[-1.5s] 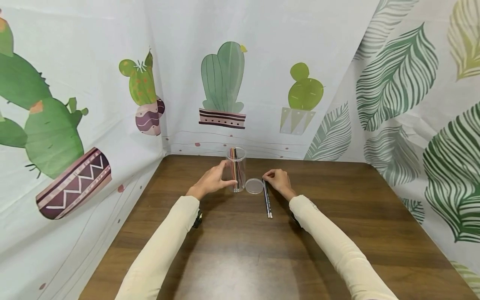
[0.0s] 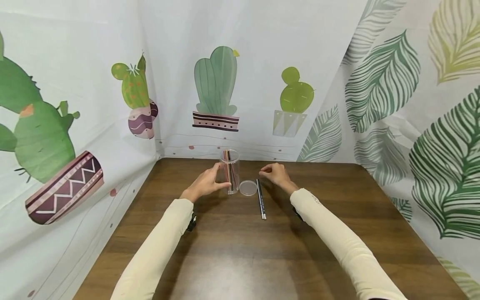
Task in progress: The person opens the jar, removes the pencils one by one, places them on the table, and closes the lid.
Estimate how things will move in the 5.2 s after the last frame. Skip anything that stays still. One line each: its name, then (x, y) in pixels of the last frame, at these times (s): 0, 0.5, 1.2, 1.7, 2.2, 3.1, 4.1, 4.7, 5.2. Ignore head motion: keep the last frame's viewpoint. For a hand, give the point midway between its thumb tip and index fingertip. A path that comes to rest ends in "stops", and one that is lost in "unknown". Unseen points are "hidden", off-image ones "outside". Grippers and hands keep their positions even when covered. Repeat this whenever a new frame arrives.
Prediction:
black pencil: hidden hidden hidden hidden (231, 171) (231, 172) (232, 167) (233, 154) (235, 143)
right hand: (262, 172) (258, 162) (249, 151) (241, 147) (231, 150) (228, 153) (230, 145) (231, 131) (235, 119)

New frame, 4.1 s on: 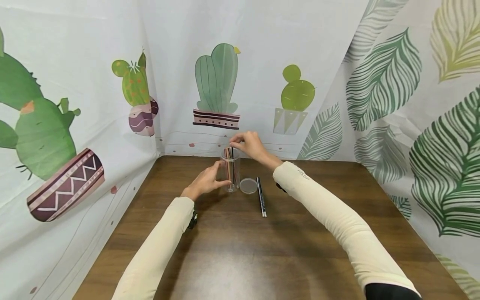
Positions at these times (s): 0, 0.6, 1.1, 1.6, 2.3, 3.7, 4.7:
black pencil: (233, 165) (234, 152) (236, 142) (239, 132) (258, 151) (267, 188) (264, 197)
right hand: (231, 143) (232, 129) (236, 117) (242, 101) (258, 122) (267, 163) (260, 176)

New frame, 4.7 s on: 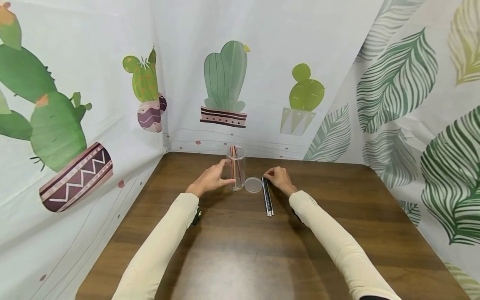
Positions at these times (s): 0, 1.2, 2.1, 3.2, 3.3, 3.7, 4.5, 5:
red striped pencil: (239, 169) (239, 169) (239, 169) (240, 164) (240, 162) (241, 153) (243, 138) (246, 131)
right hand: (266, 176) (255, 147) (234, 148) (237, 143) (237, 140) (239, 129) (244, 110) (250, 101)

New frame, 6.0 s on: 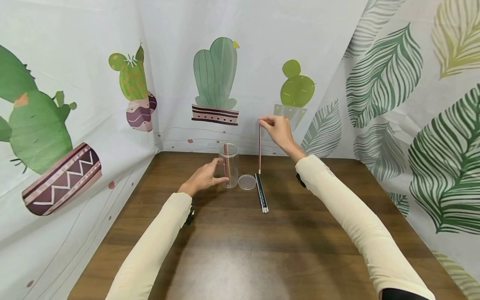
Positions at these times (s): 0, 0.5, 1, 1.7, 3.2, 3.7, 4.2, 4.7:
red striped pencil: (260, 148) (266, 166) (269, 180) (267, 190) stops
right hand: (260, 120) (266, 140) (268, 155) (264, 167) (259, 173) (260, 167) (250, 148) (238, 142)

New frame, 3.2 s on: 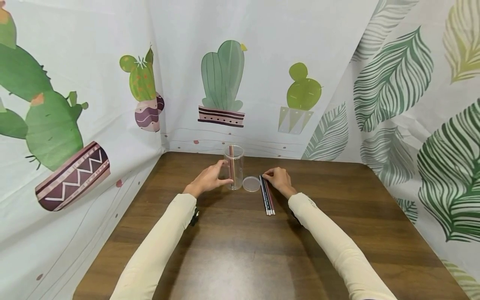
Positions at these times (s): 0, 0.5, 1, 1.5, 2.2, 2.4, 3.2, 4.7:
pink pencil: (231, 166) (231, 166) (231, 166) (231, 166) (231, 167) (231, 167) (231, 167) (240, 134)
right hand: (264, 175) (265, 169) (255, 150) (244, 143) (231, 147) (230, 148) (231, 147) (242, 103)

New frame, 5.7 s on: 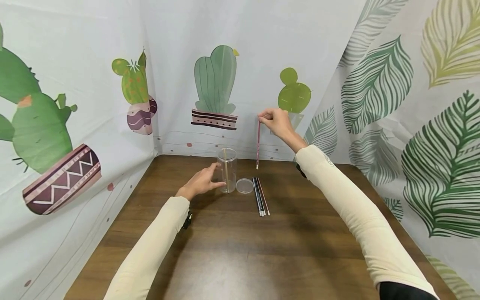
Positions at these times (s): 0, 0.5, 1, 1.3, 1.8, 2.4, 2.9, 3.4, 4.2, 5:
pink pencil: (258, 145) (267, 162) (268, 174) (268, 181) (267, 187) (267, 194) (265, 197) stops
right hand: (260, 117) (268, 137) (268, 150) (268, 156) (267, 162) (265, 171) (262, 177) (259, 178) (260, 178) (255, 160)

